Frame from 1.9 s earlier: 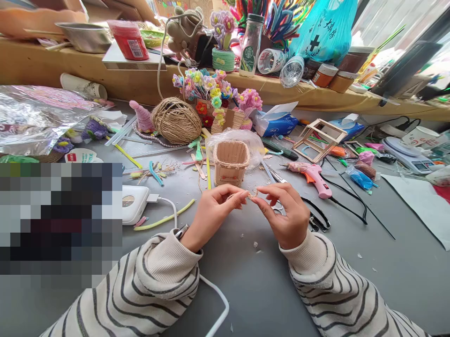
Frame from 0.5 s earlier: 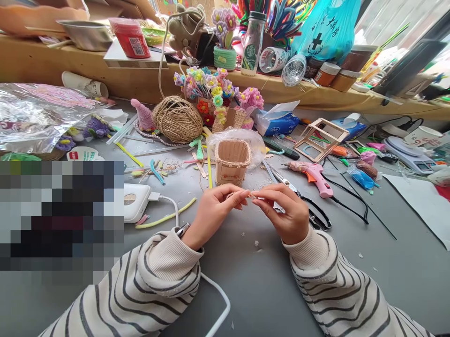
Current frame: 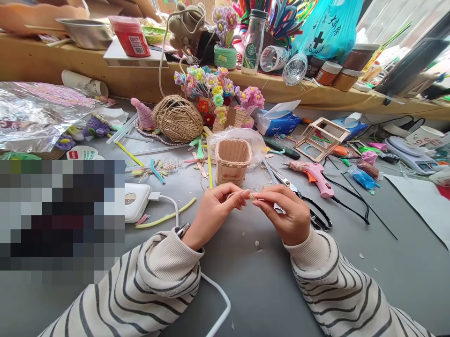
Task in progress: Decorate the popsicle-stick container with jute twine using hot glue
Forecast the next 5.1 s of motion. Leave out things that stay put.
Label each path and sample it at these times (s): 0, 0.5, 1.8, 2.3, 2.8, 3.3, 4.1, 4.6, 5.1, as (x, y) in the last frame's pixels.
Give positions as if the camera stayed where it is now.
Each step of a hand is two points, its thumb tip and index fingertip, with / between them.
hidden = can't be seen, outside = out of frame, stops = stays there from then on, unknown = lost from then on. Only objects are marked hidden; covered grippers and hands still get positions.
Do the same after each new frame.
short piece of jute twine: (252, 196) (250, 195) (252, 196) (252, 197) (251, 194) (249, 192) (239, 204) (239, 204) (251, 190)
left hand: (250, 192)/(246, 206) (250, 192)/(246, 205) (251, 193)/(245, 206) (252, 196)/(249, 204) (250, 194)/(246, 202) (251, 194)/(250, 199) (249, 193)/(252, 199) (248, 191)/(250, 200) (253, 197)/(249, 186)
right hand: (257, 202)/(252, 197) (257, 203)/(251, 198) (258, 202)/(254, 197) (259, 201)/(252, 196) (257, 199)/(254, 197) (258, 195)/(252, 194) (256, 194)/(249, 191) (251, 192)/(248, 192) (254, 188)/(254, 191)

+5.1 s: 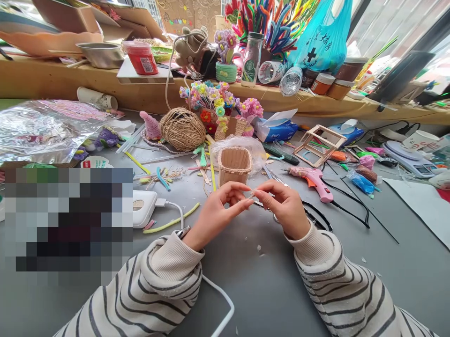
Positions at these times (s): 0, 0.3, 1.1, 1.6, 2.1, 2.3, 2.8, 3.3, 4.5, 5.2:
left hand: (254, 202)/(250, 192) (251, 197)/(249, 199) (248, 202)/(249, 195) (248, 202)/(249, 199) (247, 202)/(249, 200) (246, 199)/(247, 198) (246, 198)/(245, 198) (245, 199)/(249, 189) (248, 200)/(250, 198) (248, 202)/(248, 202)

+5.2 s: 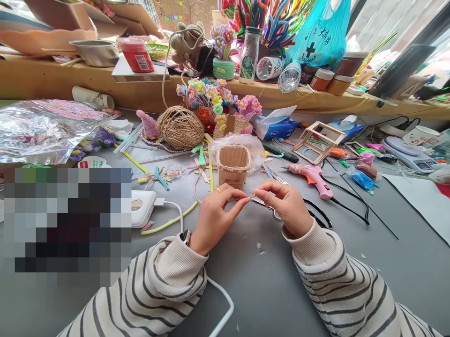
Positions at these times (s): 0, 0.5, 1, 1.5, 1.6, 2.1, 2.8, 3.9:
short piece of jute twine: (251, 196) (252, 197) (250, 198) (249, 199) (250, 200) (244, 194) (247, 185) (255, 197)
left hand: (247, 200)/(247, 200) (247, 200)/(247, 201) (247, 201)/(248, 200) (248, 201)/(249, 199) (247, 201)/(250, 200) (242, 197)/(242, 187) (251, 202)/(254, 203) (254, 207)/(252, 214)
right hand: (255, 192)/(256, 197) (254, 195)/(255, 201) (253, 198)/(253, 201) (250, 201)/(252, 205) (249, 203)/(250, 207) (249, 202)/(251, 206) (252, 194)/(254, 200) (256, 193)/(258, 198)

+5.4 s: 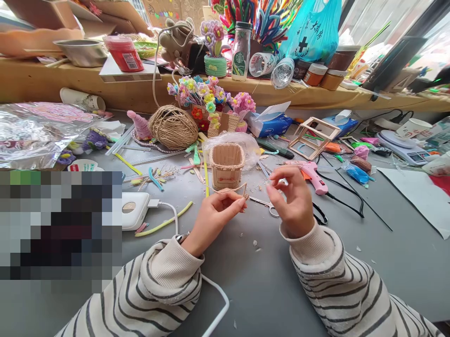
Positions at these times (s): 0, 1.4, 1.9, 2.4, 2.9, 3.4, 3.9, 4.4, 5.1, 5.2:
short piece of jute twine: (243, 189) (244, 187) (244, 190) (245, 189) (244, 189) (243, 192) (240, 193) (243, 194) (248, 198) (247, 198)
left hand: (246, 201)/(245, 207) (244, 198)/(245, 202) (243, 197)/(244, 200) (242, 200)/(244, 194) (241, 200)/(245, 195) (238, 194)/(239, 193) (238, 194)/(239, 192) (240, 196)/(242, 196) (244, 199)/(244, 198) (243, 198)/(244, 197)
right hand: (265, 190)/(264, 183) (255, 196)/(245, 193) (253, 196)/(245, 193) (251, 198)/(245, 197) (251, 198)/(244, 197) (250, 196)/(245, 194) (246, 198)/(241, 196) (237, 202)/(242, 204) (233, 208)/(244, 204) (237, 206)/(245, 200)

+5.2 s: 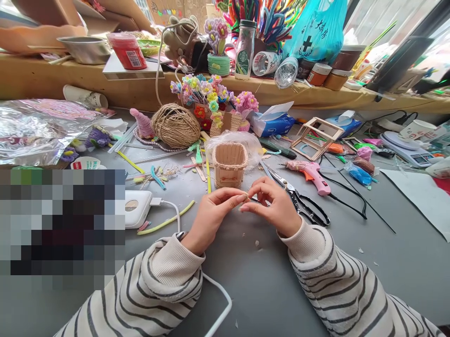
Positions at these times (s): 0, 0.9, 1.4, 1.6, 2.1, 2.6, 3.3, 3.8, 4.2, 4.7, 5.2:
short piece of jute twine: (250, 198) (251, 197) (248, 197) (248, 197) (250, 200) (251, 201) (242, 190) (245, 198) (245, 199) (249, 206) (244, 195)
left hand: (246, 198)/(246, 197) (251, 204)/(247, 194) (246, 199)/(246, 203) (246, 200)/(245, 203) (247, 202)/(247, 205) (248, 201)/(246, 204) (239, 193)/(238, 197) (243, 197)/(241, 201) (244, 197)/(242, 203) (248, 205)/(247, 210) (242, 195)/(238, 199)
right hand: (239, 206)/(247, 200) (252, 193)/(254, 197) (250, 195)/(254, 201) (249, 197)/(254, 201) (250, 204)/(254, 206) (250, 203)/(252, 201) (245, 191)/(245, 194) (246, 197)/(249, 203) (246, 197)/(250, 202) (248, 206)/(252, 211) (244, 202)/(247, 199)

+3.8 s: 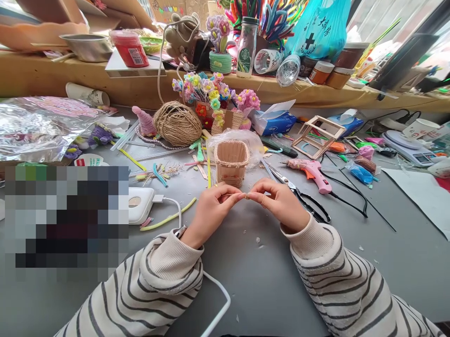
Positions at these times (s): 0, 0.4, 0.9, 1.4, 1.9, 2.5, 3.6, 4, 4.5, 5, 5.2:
short piece of jute twine: (246, 196) (246, 196) (250, 204) (245, 192) (247, 194) (249, 203) (248, 197) (248, 188) (243, 187) (246, 191) (246, 195)
left hand: (244, 194)/(242, 199) (245, 195)/(244, 200) (249, 203)/(248, 208) (244, 192)/(240, 196) (245, 195)/(243, 200) (246, 203)/(246, 203) (239, 206)/(250, 206) (245, 197)/(244, 187) (247, 191)/(246, 192) (248, 195)/(247, 200) (251, 199)/(249, 204)
right hand: (248, 195)/(251, 200) (248, 194)/(252, 199) (249, 203)/(254, 208) (246, 199)/(248, 197) (247, 198)/(248, 199) (248, 204)/(248, 205) (248, 194)/(250, 204) (252, 185)/(251, 192) (248, 185)/(247, 191) (249, 184)/(248, 189) (245, 193)/(249, 196)

